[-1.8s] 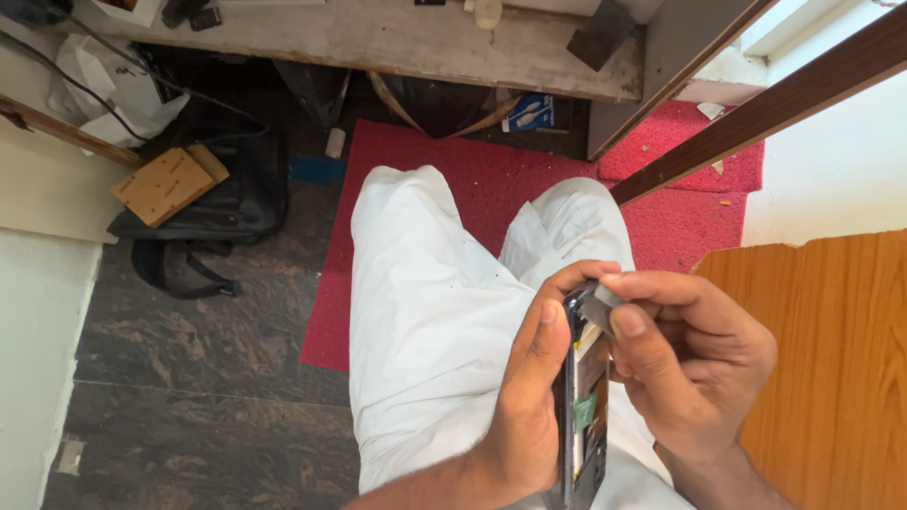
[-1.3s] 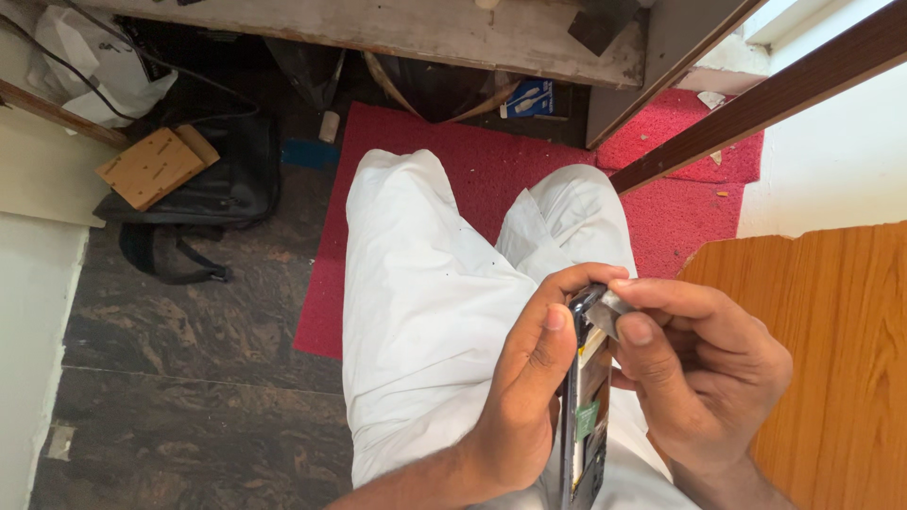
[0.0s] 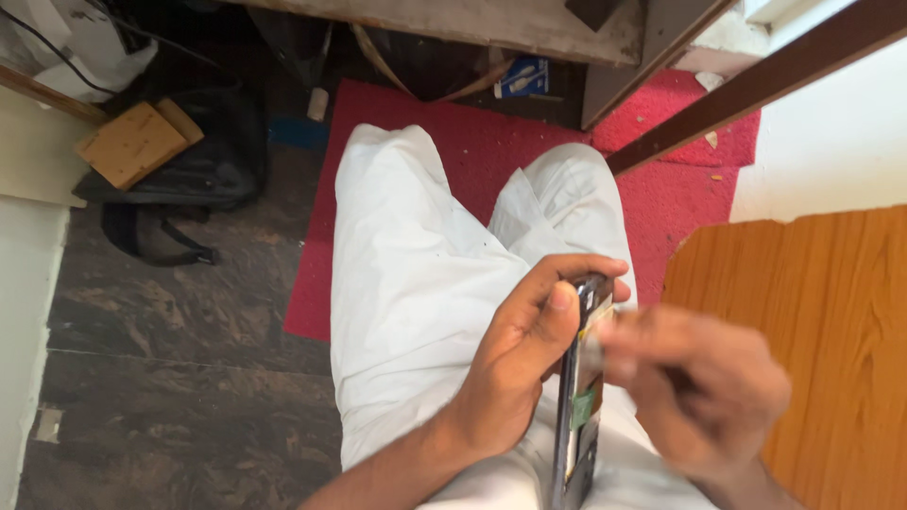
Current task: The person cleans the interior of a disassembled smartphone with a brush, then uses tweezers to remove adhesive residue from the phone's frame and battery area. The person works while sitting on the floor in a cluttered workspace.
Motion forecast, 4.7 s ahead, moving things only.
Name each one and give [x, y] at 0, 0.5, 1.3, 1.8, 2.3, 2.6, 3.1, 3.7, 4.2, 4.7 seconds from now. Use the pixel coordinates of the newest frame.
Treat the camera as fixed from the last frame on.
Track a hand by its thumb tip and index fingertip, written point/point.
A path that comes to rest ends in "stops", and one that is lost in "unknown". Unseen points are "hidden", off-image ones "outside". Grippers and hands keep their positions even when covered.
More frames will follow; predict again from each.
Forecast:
disassembled black smartphone: [580, 394] [580, 395] [573, 389] [566, 364] [568, 338] [578, 353] [574, 354] [575, 354] [571, 354] [568, 361]
small flat metal blade: [594, 348] [588, 348] [580, 346] [568, 364] [569, 337] [572, 373] [570, 353] [568, 371] [572, 355] [570, 371]
left hand: [560, 291]/[615, 276] [551, 291]/[611, 273] [548, 285]/[603, 274] [536, 258]/[599, 256] [543, 245]/[603, 248] [543, 256]/[609, 258] [542, 256]/[605, 256] [543, 256]/[603, 258] [547, 259]/[601, 262] [544, 261]/[598, 265]
right hand: [622, 352]/[609, 328] [619, 362]/[613, 343] [613, 360]/[595, 338] [591, 361]/[581, 340] [596, 341]/[588, 319] [598, 372]/[590, 347] [596, 352]/[590, 330] [592, 365]/[584, 341] [596, 354]/[592, 331] [598, 375]/[590, 348]

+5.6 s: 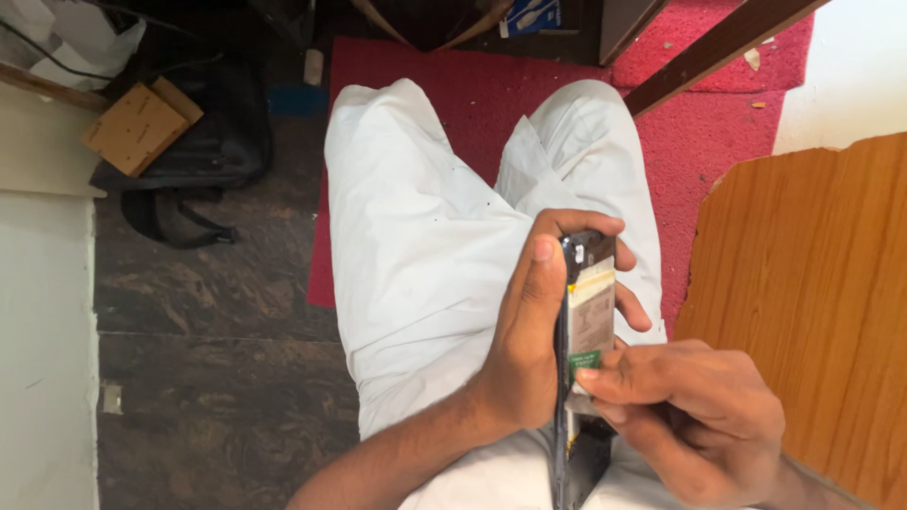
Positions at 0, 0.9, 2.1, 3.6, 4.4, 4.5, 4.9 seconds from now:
disassembled black smartphone: [584, 364] [584, 360] [574, 369] [580, 369] [587, 331] [568, 337] [550, 351]
small flat metal blade: [581, 401] [586, 406] [574, 420] [723, 359] [648, 255] [626, 262] [667, 272]
left hand: [536, 242]/[614, 232] [537, 237]/[611, 232] [533, 251]/[599, 242] [530, 254]/[590, 250] [594, 250]/[620, 227] [590, 253]/[609, 243] [516, 253]/[576, 259]
right hand: [615, 407]/[592, 381] [620, 403]/[599, 381] [601, 414]/[583, 391] [702, 387]/[695, 382] [659, 275]/[669, 219] [648, 273]/[662, 219] [667, 298]/[657, 280]

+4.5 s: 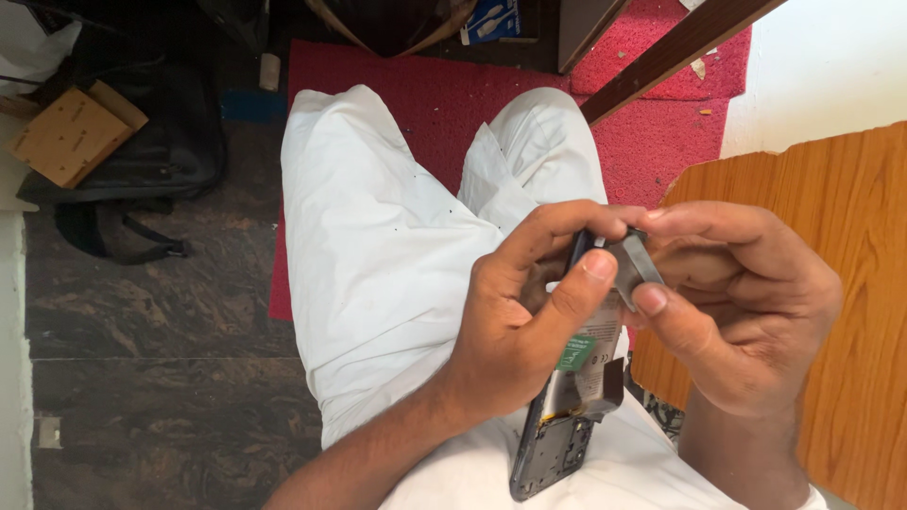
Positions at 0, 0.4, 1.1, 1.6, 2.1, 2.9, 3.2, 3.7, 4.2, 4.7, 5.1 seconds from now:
disassembled black smartphone: [578, 361] [560, 381] [535, 386] [542, 383] [540, 386] [543, 387] [543, 390] [544, 394] [547, 384] [543, 378] [545, 387]
small flat metal blade: [633, 269] [689, 280] [575, 312] [610, 352] [600, 330] [567, 352] [561, 370] [560, 370] [559, 368] [554, 362] [551, 369]
left hand: [601, 261]/[618, 249] [517, 265]/[582, 269] [469, 253]/[588, 203] [485, 244]/[599, 228] [506, 241]/[597, 232] [527, 238]/[600, 247] [528, 234]/[600, 248] [526, 228]/[601, 236] [526, 228]/[598, 237] [528, 234]/[591, 241] [528, 246]/[591, 257]
right hand: [660, 281]/[674, 219] [688, 310]/[678, 290] [580, 352]/[600, 339] [614, 402]/[636, 376] [607, 360]/[611, 314] [586, 364]/[587, 339] [585, 362]/[578, 343] [581, 361]/[575, 343] [581, 348]/[572, 331] [583, 352]/[574, 335] [575, 371]/[567, 352]

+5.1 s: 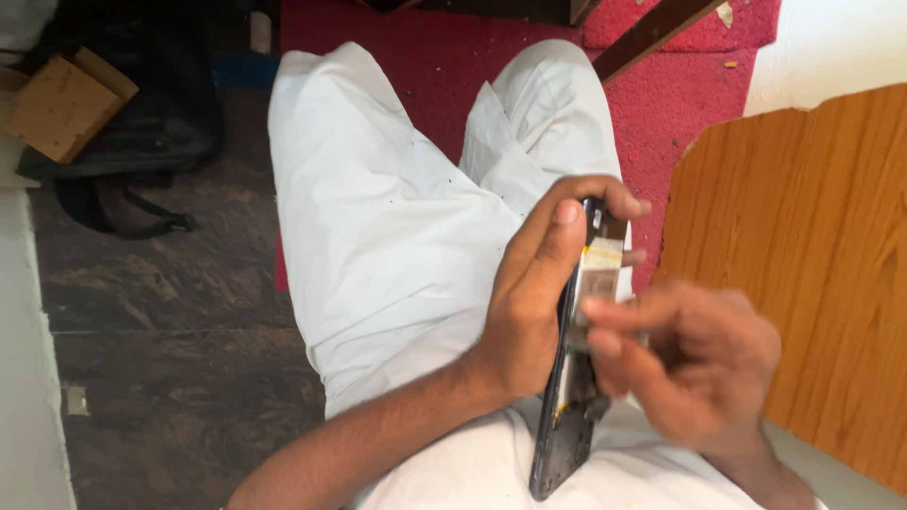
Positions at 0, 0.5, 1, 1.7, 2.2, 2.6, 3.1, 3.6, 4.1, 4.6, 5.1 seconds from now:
disassembled black smartphone: [578, 350] [572, 351] [583, 337] [579, 312] [579, 292] [552, 292] [565, 332] [576, 330] [580, 313] [589, 302] [601, 290]
small flat metal blade: [581, 333] [589, 306] [596, 280] [579, 327] [580, 296] [562, 277] [569, 346] [595, 290] [581, 340] [588, 335] [595, 325]
left hand: [563, 209]/[626, 219] [560, 204]/[625, 213] [564, 200]/[633, 207] [560, 180]/[633, 175] [557, 148]/[627, 155] [529, 152]/[601, 158] [548, 199]/[616, 206] [560, 205]/[625, 206] [562, 190]/[629, 193] [573, 182]/[632, 191] [588, 174]/[641, 182]
right hand: [605, 335]/[597, 316] [601, 325]/[596, 306] [619, 311]/[613, 296] [611, 294]/[609, 288] [593, 274]/[590, 254] [586, 300]/[577, 281] [591, 334]/[587, 313] [612, 319]/[602, 298] [607, 329]/[601, 307] [606, 338]/[602, 313] [618, 337]/[608, 315]

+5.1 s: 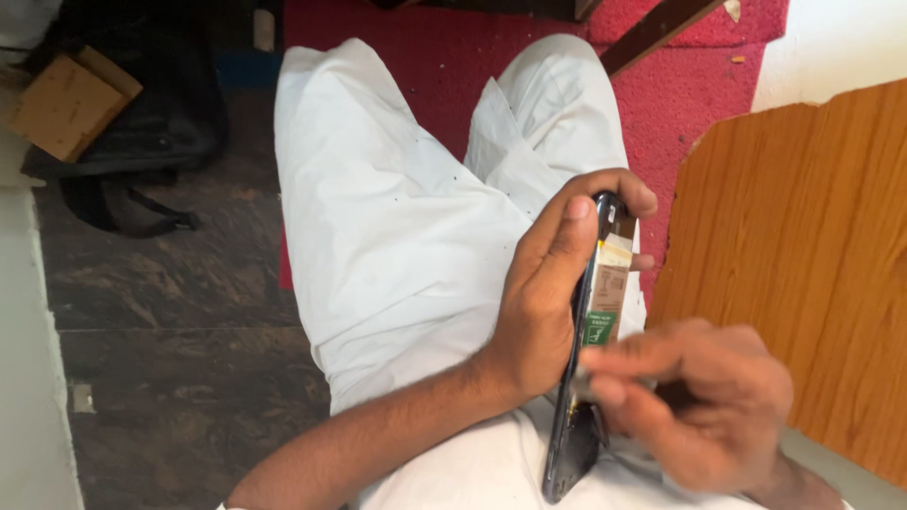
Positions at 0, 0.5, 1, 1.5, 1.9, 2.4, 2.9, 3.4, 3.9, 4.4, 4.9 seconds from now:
disassembled black smartphone: [592, 346] [610, 333] [586, 375] [603, 366] [614, 360] [631, 352] [642, 351] [620, 324] [630, 198] [667, 143] [670, 166]
small flat metal blade: [585, 384] [603, 375] [580, 405] [597, 399] [608, 406] [628, 374] [646, 365] hidden hidden hidden hidden
left hand: [574, 200]/[643, 208] [591, 193]/[654, 204] [572, 272]/[621, 276] [589, 271]/[631, 277] [601, 270]/[640, 277] [619, 270]/[657, 275] [638, 277]/[671, 280] [554, 249]/[604, 241] [627, 261]/[562, 166] [597, 272]/[596, 232] [635, 280]/[625, 230]
right hand: [614, 400]/[602, 372] [629, 379]/[619, 358] [598, 401]/[597, 382] [616, 400]/[610, 384] [624, 388]/[620, 374] [636, 392]/[638, 383] [661, 359]/[657, 345] [670, 302]/[637, 308] [692, 228]/[667, 234] [736, 191]/[700, 202] [744, 205]/[692, 200]

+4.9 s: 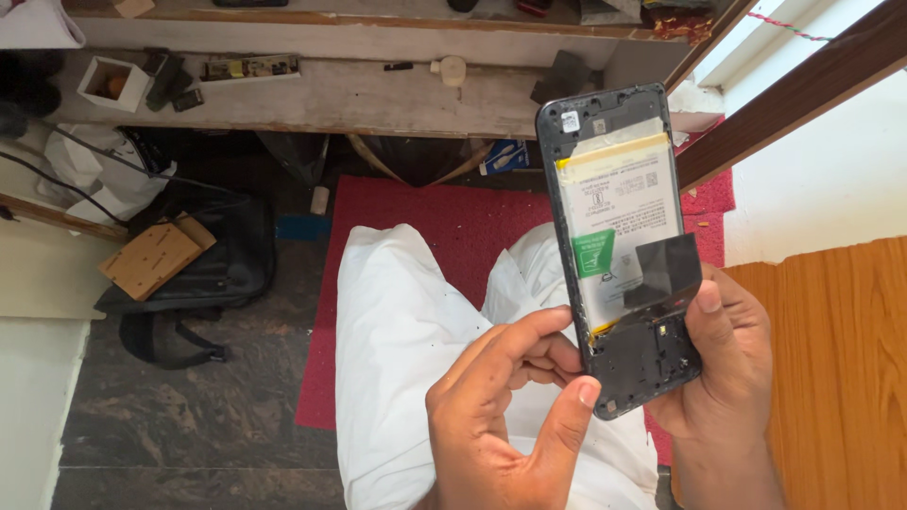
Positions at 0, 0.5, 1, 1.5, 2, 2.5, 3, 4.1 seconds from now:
disassembled black smartphone: [621, 249] [599, 232] [566, 272] [566, 469] [577, 456] [362, 399] [498, 322] hidden
left hand: [588, 383]/[566, 315] [551, 352]/[539, 339] [475, 338]/[496, 319] [565, 387]/[649, 416] [507, 414]/[607, 375] [304, 375]/[352, 312] [452, 280]/[487, 229] [584, 169]/[571, 164]
right hand: [715, 291]/[655, 289] [688, 301]/[650, 307] [640, 336]/[613, 327] [601, 446]/[600, 425] [632, 303]/[620, 302] [717, 279]/[705, 279] [596, 301]/[567, 303] [595, 318]/[602, 301]

